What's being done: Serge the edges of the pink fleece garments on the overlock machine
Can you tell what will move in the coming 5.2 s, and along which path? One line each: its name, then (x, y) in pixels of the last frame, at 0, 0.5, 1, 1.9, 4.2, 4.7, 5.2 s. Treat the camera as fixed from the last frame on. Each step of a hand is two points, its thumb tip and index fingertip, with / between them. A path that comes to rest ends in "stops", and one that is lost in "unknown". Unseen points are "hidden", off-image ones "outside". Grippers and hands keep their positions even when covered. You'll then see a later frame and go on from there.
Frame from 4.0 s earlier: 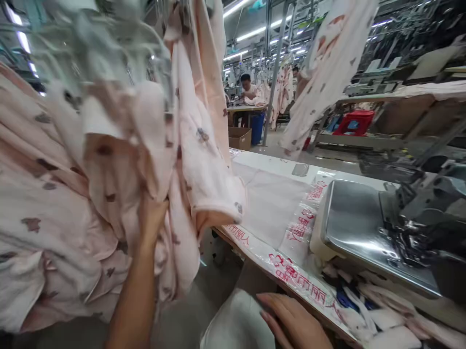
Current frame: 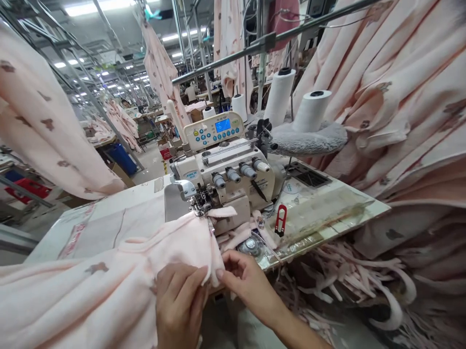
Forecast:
pink fleece garment on a clip hanger: (109, 291) (111, 290) (111, 281) (113, 282) outside stops
left hand: (197, 275)/(207, 271) (205, 284)/(217, 276) (204, 235)/(208, 221) (177, 258)/(196, 227) unknown
right hand: (213, 272)/(216, 274) (225, 263)/(216, 260) (225, 257)/(215, 260) (217, 235)/(208, 233) unknown

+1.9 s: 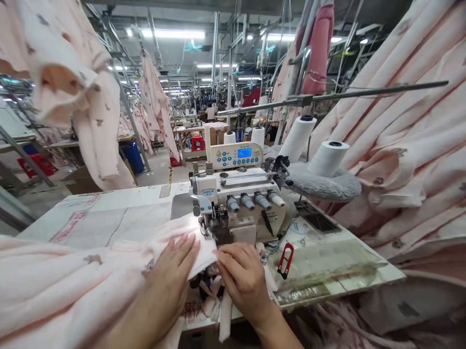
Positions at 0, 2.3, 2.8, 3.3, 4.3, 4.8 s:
pink fleece garment on a clip hanger: (95, 281) outside stops
pink fleece garment on a clip hanger: hidden hidden outside outside (73, 347) (78, 309)

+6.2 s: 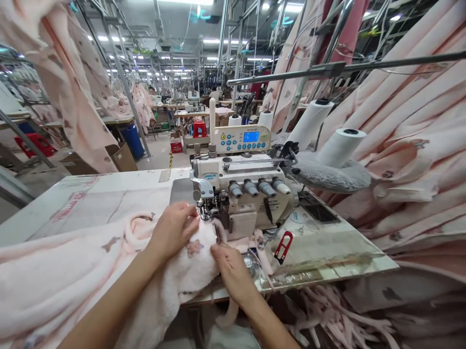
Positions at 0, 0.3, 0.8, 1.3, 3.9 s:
pink fleece garment on a clip hanger: (102, 276) (100, 272) (107, 258) (104, 270) (112, 271)
left hand: (195, 216)/(194, 222) (197, 225)/(204, 225) (200, 253)/(215, 240) (198, 278)/(211, 268) (251, 253)/(232, 267)
right hand: (214, 243)/(214, 266) (213, 246)/(215, 260) (213, 245)/(213, 255) (210, 275)/(208, 285) (231, 291)/(222, 288)

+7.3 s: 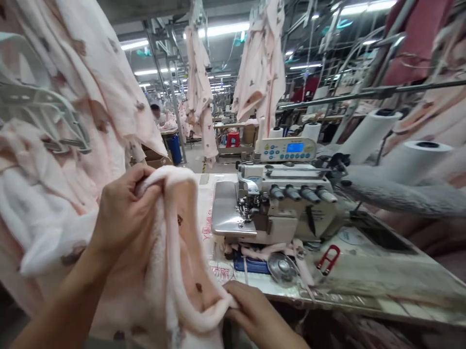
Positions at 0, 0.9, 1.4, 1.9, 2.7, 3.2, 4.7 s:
pink fleece garment on a clip hanger: (138, 262) (163, 230) (172, 225) (170, 225) (178, 223) (180, 233) (159, 228)
left hand: (158, 183)/(163, 180) (240, 221)/(239, 223) (239, 215)/(239, 218) (239, 210)/(237, 215) (246, 235)/(254, 230) (245, 262)/(256, 259) (228, 189)/(225, 190)
right hand: (227, 309)/(219, 307) (257, 222)/(257, 227) (260, 216)/(258, 218) (262, 234)/(257, 247) (256, 235)/(253, 245) (257, 267)/(257, 276) (260, 220)/(255, 224)

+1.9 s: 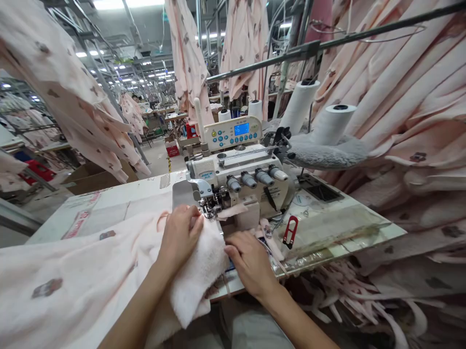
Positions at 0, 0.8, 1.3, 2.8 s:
pink fleece garment on a clip hanger: (102, 281) (111, 276) (118, 289) (90, 287)
left hand: (200, 216)/(199, 223) (211, 248)/(219, 236) (214, 282)/(226, 273) (187, 193)/(185, 194)
right hand: (226, 241)/(227, 251) (222, 242)/(222, 251) (230, 279)/(232, 290) (222, 224)/(219, 228)

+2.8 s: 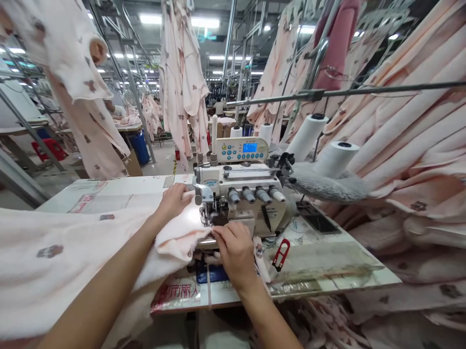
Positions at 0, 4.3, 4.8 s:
pink fleece garment on a clip hanger: (87, 262) outside outside
left hand: (189, 195)/(187, 197) (203, 298)/(182, 202) (106, 223)/(122, 214)

